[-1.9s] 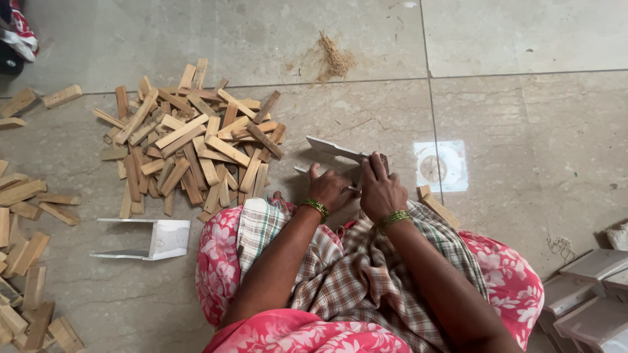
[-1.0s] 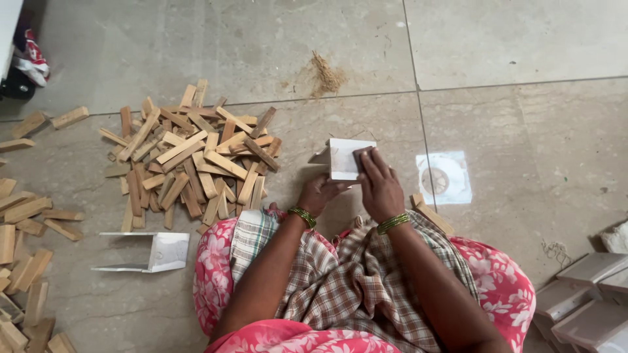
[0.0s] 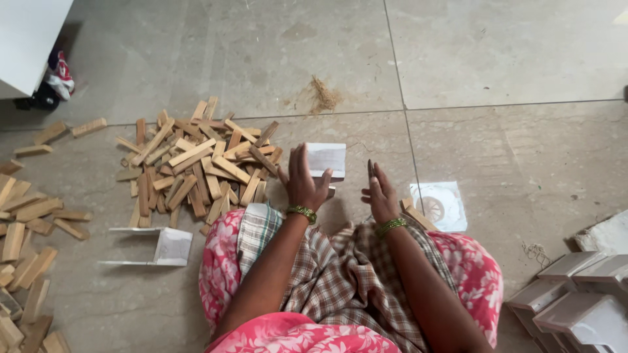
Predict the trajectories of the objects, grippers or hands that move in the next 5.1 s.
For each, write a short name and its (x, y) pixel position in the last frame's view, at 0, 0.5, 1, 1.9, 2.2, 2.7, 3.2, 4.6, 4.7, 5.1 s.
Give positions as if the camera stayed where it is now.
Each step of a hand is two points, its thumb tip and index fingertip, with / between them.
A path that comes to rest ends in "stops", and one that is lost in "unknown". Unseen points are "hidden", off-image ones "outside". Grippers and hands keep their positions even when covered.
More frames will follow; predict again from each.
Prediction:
white U-shaped holder: (325, 163) (328, 171) (329, 177) (328, 177) (328, 176) (331, 181) (324, 187) (327, 193) (327, 194) (330, 176)
dark sandpaper block: (371, 172) (342, 182) (343, 188) (342, 192) (343, 181) (361, 169) (336, 195) (340, 171) (357, 177) (353, 180)
left hand: (332, 169)/(303, 141) (334, 159)/(326, 147) (334, 166)/(326, 153) (331, 165)/(323, 154) (332, 165)/(323, 155) (335, 173)/(331, 161) (329, 171)/(315, 148) (331, 172)/(326, 170) (332, 174)/(328, 170) (331, 172)/(315, 148)
right hand: (373, 177)/(376, 162) (344, 192)/(346, 175) (345, 199)/(347, 181) (346, 203)/(345, 184) (345, 189)/(343, 170) (371, 165)/(365, 154) (338, 203)/(337, 186) (349, 175)/(342, 165) (366, 171)/(358, 161) (360, 177)/(354, 164)

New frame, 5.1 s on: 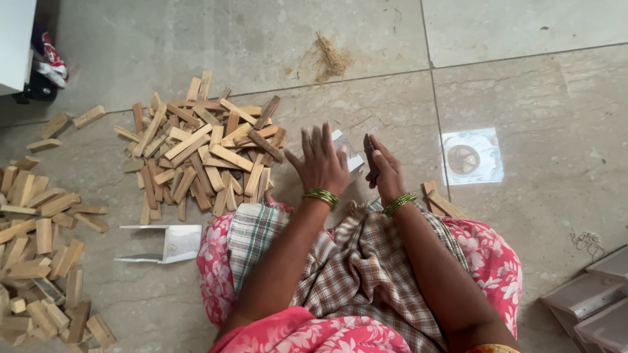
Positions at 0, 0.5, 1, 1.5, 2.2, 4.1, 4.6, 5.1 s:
white U-shaped holder: (342, 155) (341, 160) (346, 162) (350, 158) (244, 139) (169, 274) stops
dark sandpaper block: (370, 156) (363, 165) (364, 158) (370, 141) (411, 162) hidden hidden (551, 163)
left hand: (343, 150)/(325, 124) (348, 156)/(342, 133) (354, 157)/(349, 135) (363, 158)/(352, 130) (266, 151)/(222, 128) (253, 164)/(214, 147) (332, 162)/(308, 136) (339, 162)/(320, 139)
right hand: (377, 152)/(371, 137) (365, 176)/(365, 156) (369, 169)/(369, 147) (375, 150)/(372, 133) (418, 159)/(416, 143) unknown

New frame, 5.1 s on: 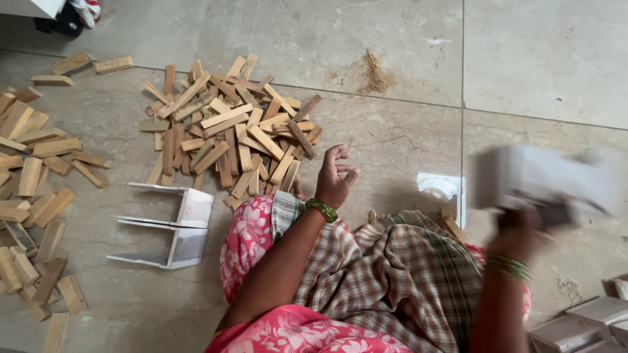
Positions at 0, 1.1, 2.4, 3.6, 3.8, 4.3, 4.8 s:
dark sandpaper block: (546, 213) (377, 200) (412, 178) (384, 180) (386, 178) (396, 173) (416, 168)
white U-shaped holder: (530, 178) (355, 194) (372, 182) (382, 170) stops
white U-shaped holder: (569, 178) (368, 173) (472, 173) stops
left hand: (358, 171)/(344, 146) (352, 180)/(342, 166) (359, 176)/(352, 155) (363, 202)/(347, 160) (365, 202)/(346, 162) (361, 204)/(346, 162) (359, 203)/(347, 160)
right hand: (519, 209)/(550, 200) (371, 213)/(387, 174) (397, 184)/(418, 163) (383, 197)/(373, 177) (378, 198)/(373, 179) (395, 193)/(386, 170) (407, 187)/(412, 163)

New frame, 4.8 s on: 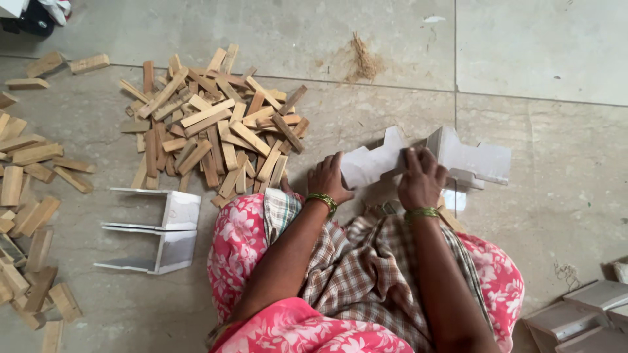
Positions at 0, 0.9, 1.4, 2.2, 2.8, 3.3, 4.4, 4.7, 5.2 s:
dark sandpaper block: (410, 157) (394, 168) (405, 166) (378, 169) (377, 161) (370, 163) (367, 184) (372, 150) (466, 173)
white U-shaped holder: (374, 160) (337, 157) (341, 136) (364, 169) (364, 168) (364, 170) (367, 170) (365, 172) (364, 176)
left hand: (353, 195)/(339, 151) (356, 159)/(348, 168) (346, 166)/(341, 161) (370, 201)/(337, 154) (374, 211)/(337, 160) (371, 213)/(340, 157) (354, 203)/(339, 156) (371, 210)/(341, 155) (301, 236)/(284, 221)
right hand: (402, 176)/(405, 151) (409, 171)/(402, 154) (419, 170)/(413, 152) (380, 190)/(374, 167) (376, 185)/(368, 160) (373, 187)/(362, 164) (365, 210)/(361, 184) (373, 163)/(372, 144) (488, 185)/(479, 146)

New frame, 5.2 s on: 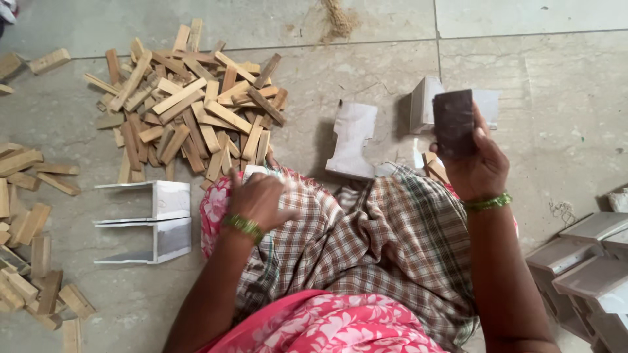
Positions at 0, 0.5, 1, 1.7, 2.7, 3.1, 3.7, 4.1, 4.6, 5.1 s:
dark sandpaper block: (454, 124) (460, 119) (458, 108) (395, 113) (389, 112) (350, 133) (384, 111) (383, 113) (390, 110) (391, 109)
white U-shaped holder: (351, 140) (351, 140) (351, 140) (359, 141) (351, 120) (375, 119) (366, 123) stops
left hand: (297, 209)/(278, 197) (270, 183)/(275, 171) (470, 259)/(475, 253) (351, 175)/(337, 145) (345, 167)/(312, 113) (352, 167)/(324, 109) (362, 173)/(325, 112) (361, 170)/(325, 109) stops
right hand: (477, 132)/(465, 94) (486, 128)/(473, 92) (482, 119)/(465, 82) (392, 119)/(399, 100) (386, 120)/(394, 94) (357, 151)/(346, 132) (377, 125)/(372, 112) (379, 130)/(369, 115) (387, 124)/(379, 107) (390, 124)/(380, 107)

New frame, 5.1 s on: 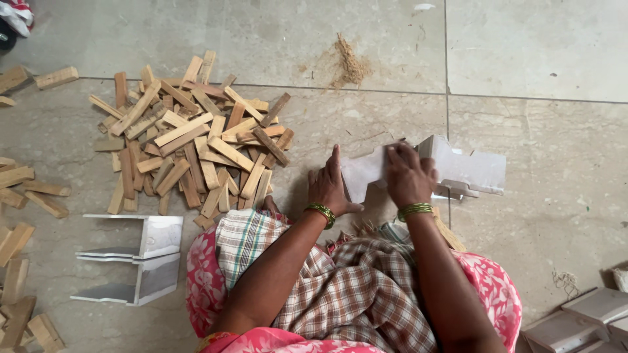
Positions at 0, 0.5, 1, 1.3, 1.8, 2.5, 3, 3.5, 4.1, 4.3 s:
dark sandpaper block: (395, 153) (395, 153) (398, 152) (361, 166) (364, 165) (398, 154) (389, 158) (380, 160) (353, 171) (399, 150)
right hand: (393, 168)/(384, 150) (396, 171)/(386, 150) (393, 168)/(386, 155) (363, 185)/(352, 174) (367, 183)/(357, 174) (390, 172)/(383, 156) (389, 177)/(379, 172) (378, 177)/(370, 173) (357, 189)/(347, 182) (400, 174)/(388, 154)

